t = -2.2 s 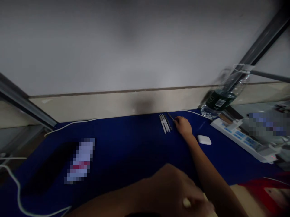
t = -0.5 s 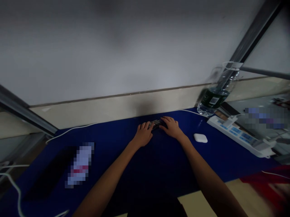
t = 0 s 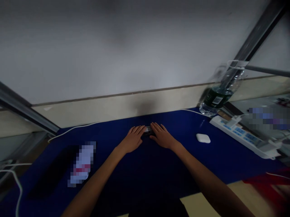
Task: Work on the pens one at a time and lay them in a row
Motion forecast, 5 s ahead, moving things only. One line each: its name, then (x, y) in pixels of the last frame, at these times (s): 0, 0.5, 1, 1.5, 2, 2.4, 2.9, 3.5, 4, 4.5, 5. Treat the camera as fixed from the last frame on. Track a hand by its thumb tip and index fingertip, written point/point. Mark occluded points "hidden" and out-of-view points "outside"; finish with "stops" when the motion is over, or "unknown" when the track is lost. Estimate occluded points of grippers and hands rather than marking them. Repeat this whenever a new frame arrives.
bunch of white pens: (147, 128) (144, 130) (141, 131) (142, 132) stops
black pen: (148, 133) (145, 136) (142, 136) (143, 136) (142, 137) (142, 137) (141, 138) (141, 138) (141, 138) (141, 138) (143, 137)
left hand: (139, 138)/(147, 128) (141, 139)/(145, 129) (140, 138)/(135, 126) stops
right hand: (150, 136)/(148, 125) (146, 138)/(145, 126) (145, 139)/(143, 127) (146, 139)/(144, 130) (147, 138)/(144, 130) (147, 139)/(143, 131) (146, 141)/(141, 136) (144, 144)/(140, 138) (143, 146)/(139, 138) (144, 145)/(140, 138) (148, 139)/(146, 140)

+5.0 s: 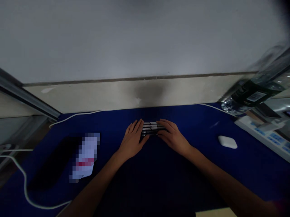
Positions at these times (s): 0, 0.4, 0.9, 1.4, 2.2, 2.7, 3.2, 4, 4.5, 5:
left hand: (149, 135)/(144, 120) (149, 135)/(144, 121) (149, 136)/(135, 120) (148, 136)/(137, 120) (147, 135)/(137, 120) (147, 135)/(137, 120) (147, 135)/(137, 120) (147, 135)/(137, 120) (150, 136)/(142, 118) (154, 143)/(150, 138)
right hand: (159, 134)/(156, 135) (161, 130)/(158, 123) (162, 133)/(166, 118) (159, 133)/(164, 118) (158, 133)/(164, 118) (158, 132)/(164, 117) (158, 132)/(165, 119) (158, 133)/(167, 116) (158, 139)/(155, 129) (158, 142)/(160, 138)

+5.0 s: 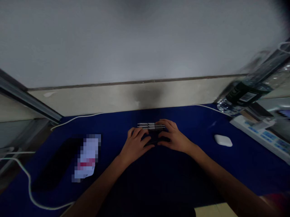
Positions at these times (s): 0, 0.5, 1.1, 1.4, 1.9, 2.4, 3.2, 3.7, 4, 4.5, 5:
small dark pen cap: hidden hidden hidden hidden hidden hidden (156, 135) (163, 126) (172, 121) (168, 124) (167, 124)
left hand: (153, 143)/(150, 139) (151, 138)/(151, 136) (150, 136)/(147, 136) (150, 136)/(147, 135) (151, 137)/(148, 137) (151, 137)/(149, 135) (150, 137)/(148, 138) (147, 135)/(145, 138) (145, 133)/(143, 139) stops
right hand: (157, 143)/(159, 139) (156, 139)/(153, 139) (154, 138)/(152, 139) (155, 139)/(155, 136) (155, 137)/(156, 142) (155, 137)/(154, 138) (156, 137)/(154, 136) (164, 127)/(162, 127) (173, 119)/(172, 120) (170, 126)/(169, 126) (171, 121)/(170, 120)

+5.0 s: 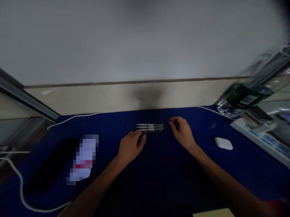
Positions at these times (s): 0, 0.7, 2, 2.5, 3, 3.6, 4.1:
right hand: (170, 122)/(169, 121) (173, 123)/(174, 119) (174, 123)/(170, 119) (157, 134)/(160, 144) (158, 132)/(159, 140) (158, 134)/(159, 139) (158, 132)/(160, 141)

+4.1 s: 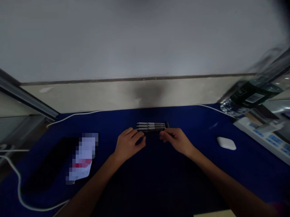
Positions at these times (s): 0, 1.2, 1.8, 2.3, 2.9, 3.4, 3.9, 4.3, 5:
small dark pen cap: (167, 125) (167, 125) (167, 125) (167, 125) (167, 125) (167, 125) (167, 125) (167, 125) (174, 119)
left hand: (144, 134)/(143, 136) (144, 134)/(143, 136) (144, 134)/(144, 136) (144, 134)/(144, 137) (144, 134)/(143, 136) (144, 134)/(143, 136) (151, 140)/(148, 140) (150, 137)/(147, 139) (147, 134)/(144, 135)
right hand: (158, 131)/(161, 141) (158, 133)/(158, 136) (158, 132)/(160, 140) (158, 132)/(159, 139) (158, 133)/(159, 138) (158, 132)/(160, 139) (155, 140)/(161, 150) (168, 124)/(167, 130) (175, 123)/(174, 119)

